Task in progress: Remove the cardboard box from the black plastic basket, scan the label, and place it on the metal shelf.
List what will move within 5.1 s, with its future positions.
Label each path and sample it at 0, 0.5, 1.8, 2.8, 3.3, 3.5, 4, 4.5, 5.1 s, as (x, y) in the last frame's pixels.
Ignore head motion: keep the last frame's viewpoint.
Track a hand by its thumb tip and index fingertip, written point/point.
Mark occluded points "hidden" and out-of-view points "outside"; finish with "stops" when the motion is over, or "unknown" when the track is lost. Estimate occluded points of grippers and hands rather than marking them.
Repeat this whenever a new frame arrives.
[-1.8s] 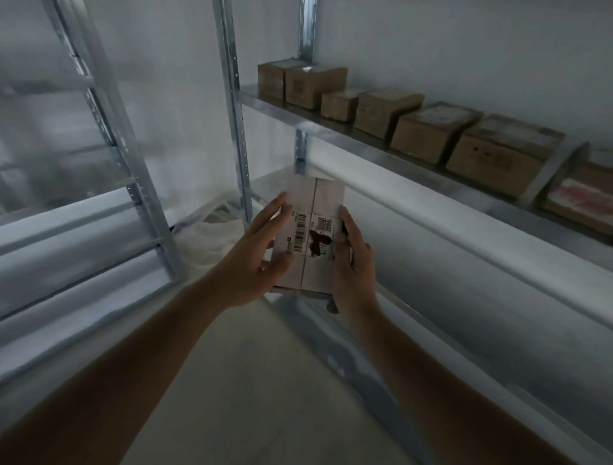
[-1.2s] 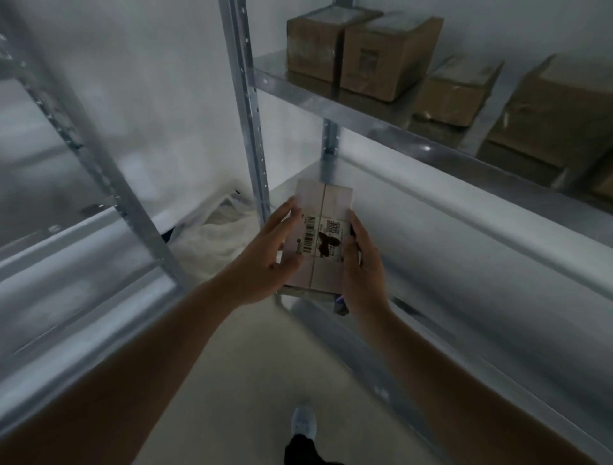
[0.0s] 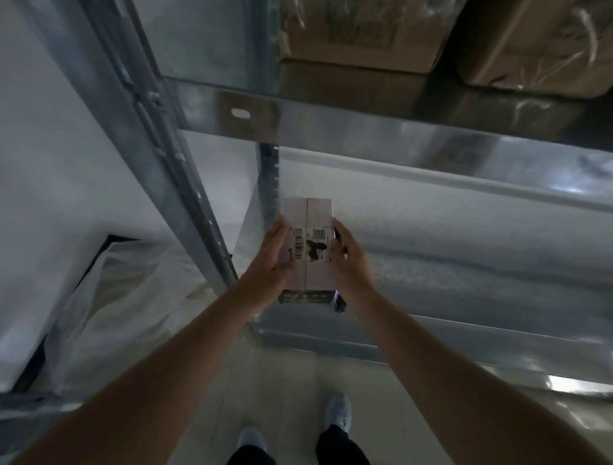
white cardboard box with barcode: (307, 247) (310, 226) (350, 285) hidden hidden hidden hidden hidden hidden
black handheld barcode scanner: (340, 300) (334, 282) (564, 331) hidden hidden hidden hidden hidden hidden
left hand: (289, 263)/(284, 218) (291, 232)/(290, 196) (501, 333)/(505, 260) unknown
right hand: (332, 237)/(331, 218) (333, 217)/(335, 200) (553, 348)/(566, 293) unknown

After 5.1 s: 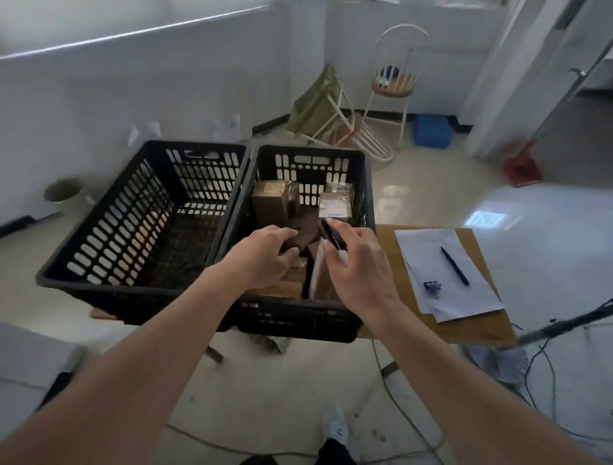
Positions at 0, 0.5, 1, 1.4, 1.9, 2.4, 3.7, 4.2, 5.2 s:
black handheld barcode scanner: (332, 235) (356, 213) (359, 211) (343, 210) (340, 217) (333, 222) (309, 202) (274, 192) (213, 113)
brown cardboard box with large white label: (324, 276) (324, 276) (335, 260) (298, 243) (297, 240) (306, 236) (279, 173) (227, 134) (129, 101)
left hand: (298, 249)/(296, 229) (317, 253)/(326, 235) (334, 257)/(333, 230) (312, 230)/(281, 213) (308, 252)/(278, 233) (306, 250)/(282, 226) (268, 205)/(265, 154) (221, 171)/(222, 112) (142, 140)/(101, 73)
right hand: (325, 241)/(331, 216) (353, 219)/(358, 199) (356, 216)/(361, 196) (340, 217)/(344, 195) (335, 222)/(339, 203) (330, 227)/(333, 206) (309, 203)/(299, 187) (269, 195)/(261, 180) (214, 117)/(212, 94)

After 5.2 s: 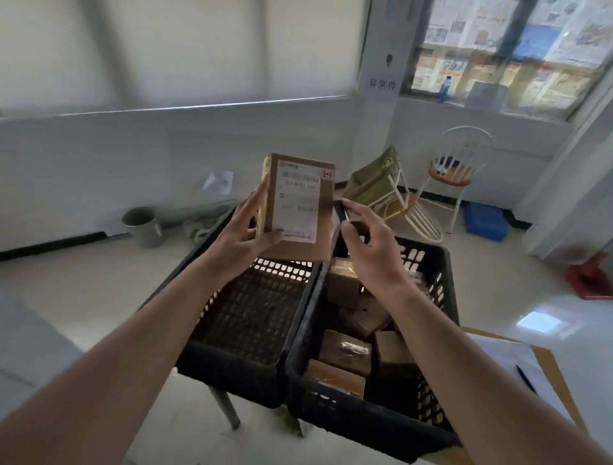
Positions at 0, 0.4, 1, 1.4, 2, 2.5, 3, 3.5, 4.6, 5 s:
black handheld barcode scanner: (343, 215) (258, 211) outside hidden hidden hidden hidden hidden hidden hidden
brown cardboard box with large white label: (297, 208) (207, 237) outside hidden hidden hidden hidden hidden hidden hidden
left hand: (283, 231)/(268, 175) (204, 293)/(149, 221) unknown
right hand: (346, 220)/(345, 198) (268, 220)/(253, 190) outside unknown

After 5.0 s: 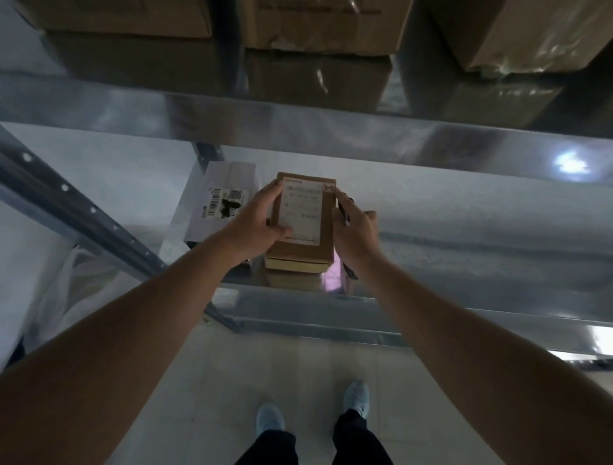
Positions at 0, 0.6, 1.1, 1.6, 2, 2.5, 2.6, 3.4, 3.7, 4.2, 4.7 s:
black handheld barcode scanner: (344, 216) (345, 205) (401, 241) outside hidden hidden hidden hidden hidden hidden hidden
brown cardboard box with large white label: (303, 221) (297, 221) (291, 202) (291, 202) (291, 202) hidden hidden hidden hidden hidden hidden
left hand: (289, 232)/(290, 182) (279, 230)/(284, 189) (347, 252)/(351, 206) outside unknown
right hand: (340, 202)/(338, 186) (342, 200)/(347, 176) (394, 249)/(400, 213) outside unknown

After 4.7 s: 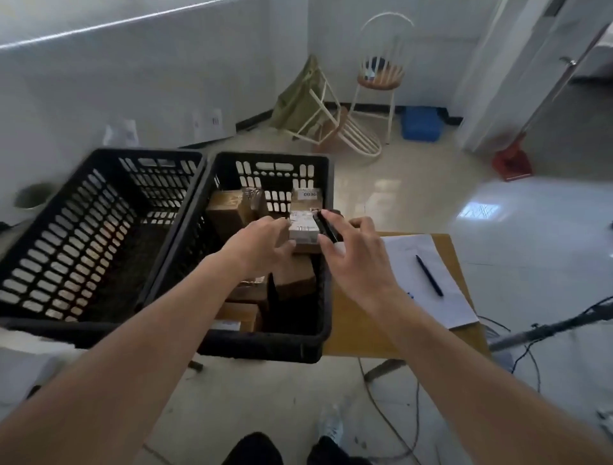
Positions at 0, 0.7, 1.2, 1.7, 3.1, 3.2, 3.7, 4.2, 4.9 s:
black handheld barcode scanner: (327, 226) (332, 191) (329, 191) (307, 201) (218, 294) (217, 297) (211, 289) (209, 299) (199, 314)
small brown cardboard box with handwritten label: (305, 224) (306, 224) (300, 222) (276, 184) (165, 177) (161, 174) (146, 167) (144, 164) (142, 179)
left hand: (294, 241)/(290, 219) (307, 231)/(300, 227) (295, 227)/(287, 208) (270, 207)/(261, 173) (158, 217)/(121, 151) (156, 215)/(120, 150) (139, 207)/(102, 142) (138, 206)/(103, 140) (136, 222)/(104, 158)
right hand: (321, 234)/(327, 207) (328, 195)/(332, 178) (326, 192)/(328, 175) (305, 204)/(302, 185) (212, 302)/(203, 281) (210, 304)/(201, 283) (204, 296)/(196, 275) (204, 306)/(193, 285) (196, 319)/(184, 301)

